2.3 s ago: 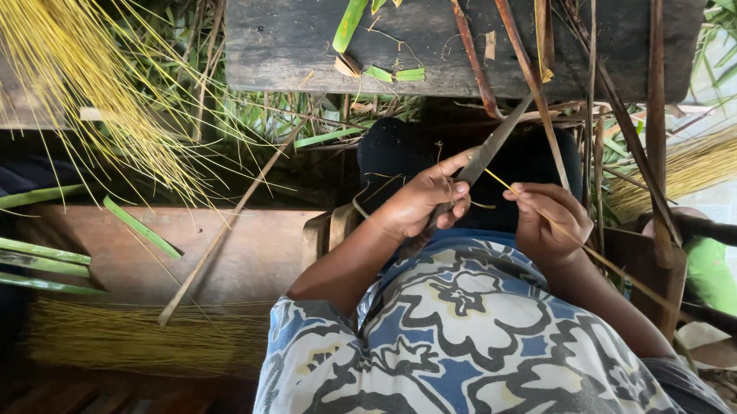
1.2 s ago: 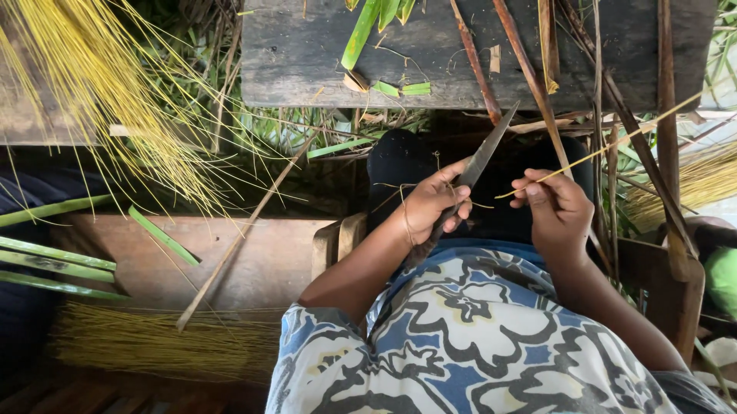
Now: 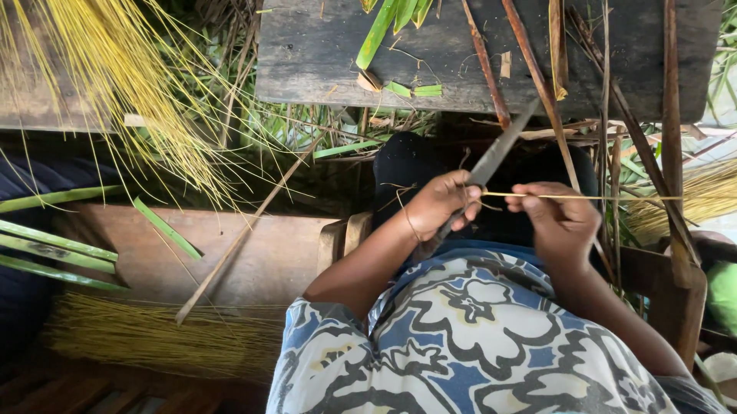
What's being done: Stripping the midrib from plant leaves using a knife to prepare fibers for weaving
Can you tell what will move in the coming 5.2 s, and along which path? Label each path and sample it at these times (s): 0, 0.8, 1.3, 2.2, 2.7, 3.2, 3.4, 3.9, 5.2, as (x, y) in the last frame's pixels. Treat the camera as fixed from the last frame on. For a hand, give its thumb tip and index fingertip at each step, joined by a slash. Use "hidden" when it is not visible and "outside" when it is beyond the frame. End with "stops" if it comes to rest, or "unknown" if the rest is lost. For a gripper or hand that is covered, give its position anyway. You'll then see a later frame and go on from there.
knife: (476, 181) (505, 213) (495, 204) (494, 203) (457, 179) (474, 189) (485, 199) (474, 193) (440, 161)
thin yellow leaf midrib: (582, 197) (592, 241) (584, 254) (576, 254) (602, 241) (549, 113) (487, 113) (466, 114) (530, 186)
left hand: (478, 191)/(478, 189) (497, 226)/(523, 190) (491, 216)/(511, 174) (493, 213)/(511, 177) (463, 176)/(468, 148) (476, 195)/(484, 160) (484, 206)/(496, 169) (475, 198)/(486, 163) (443, 165)/(445, 134)
right hand: (527, 198)/(532, 194) (526, 201)/(537, 204) (527, 205)/(539, 211) (524, 205)/(536, 216) (556, 204)/(572, 207) (549, 182)/(534, 180) (515, 189)/(507, 190) (506, 209)/(505, 202) (678, 274)/(670, 267)

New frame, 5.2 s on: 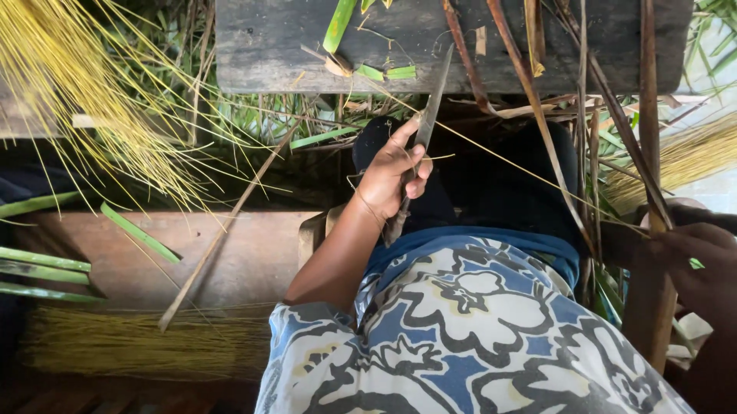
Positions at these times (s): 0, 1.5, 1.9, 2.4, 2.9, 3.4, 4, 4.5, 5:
knife: (419, 145) (542, 147) (529, 123) (468, 61) (420, 61) (529, 106) (526, 121) (529, 136) (504, 139)
thin yellow leaf midrib: (512, 164) outside (482, 1) (468, 67) (529, 85) (629, 113) (636, 125) (644, 114) (729, 134)
left hand: (421, 149)/(422, 116) (532, 163)/(548, 124) (524, 134)/(535, 97) (471, 76)/(468, 42) (431, 78)/(418, 35) (521, 127)/(535, 98) (523, 132)/(536, 113) (523, 148)/(533, 146) (505, 148)/(507, 153)
right hand: (658, 243)/(651, 237) (558, 146)/(562, 141) (566, 149)/(567, 145) (615, 186)/(608, 181) (732, 111)/outside (617, 107)/(642, 113) (626, 117)/(646, 121) (598, 113)/(589, 122) (720, 145)/(720, 140)

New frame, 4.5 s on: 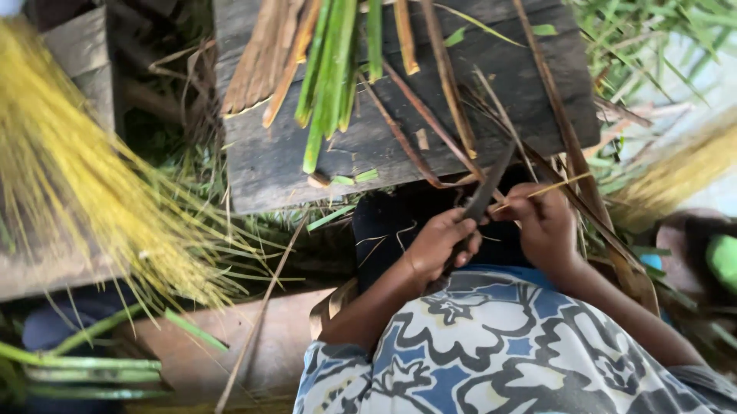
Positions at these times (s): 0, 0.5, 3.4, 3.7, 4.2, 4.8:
knife: (474, 210) (460, 212) (354, 240) (348, 239) (356, 233) (356, 237)
thin yellow leaf midrib: (547, 189) (679, 164) hidden hidden hidden hidden
long green palm leaf: (350, 63) (350, 63) (350, 63) (350, 63) (342, 67) (382, 140)
left hand: (472, 221)/(480, 217) (462, 220)/(466, 222) (355, 249)/(353, 232) (358, 243)/(359, 231) (365, 239)/(366, 237) (363, 240)/(368, 237)
right hand: (511, 193)/(509, 200) (672, 175)/(674, 169) (509, 106)/(509, 96) (330, 84)/(353, 89) (367, 119)/(368, 109) (450, 246)/(446, 284)

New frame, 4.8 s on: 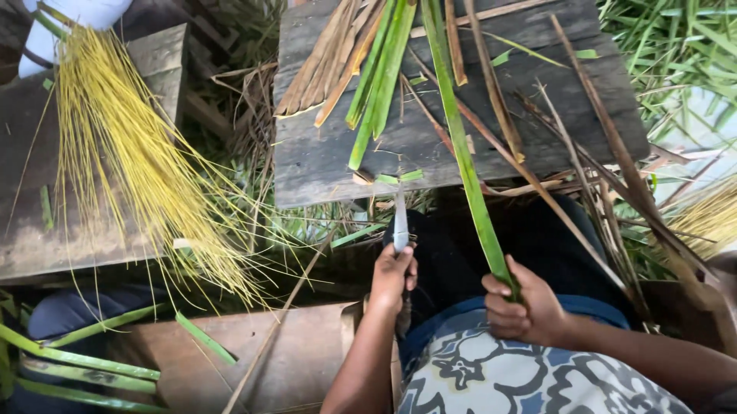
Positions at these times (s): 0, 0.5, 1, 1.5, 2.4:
knife: (401, 244) (408, 248) (496, 243) (499, 251) (502, 251)
long green palm leaf: (455, 127) (500, 113) (320, 134) (306, 171) (402, 167)
left hand: (408, 247)/(413, 245) (405, 250)/(421, 250) (488, 250)/(491, 228) (493, 259)/(501, 228) (490, 257)/(501, 232)
right hand: (511, 250)/(507, 291) (528, 264)/(510, 287) (515, 235)/(507, 238) (505, 237)/(503, 253) (512, 250)/(517, 262)

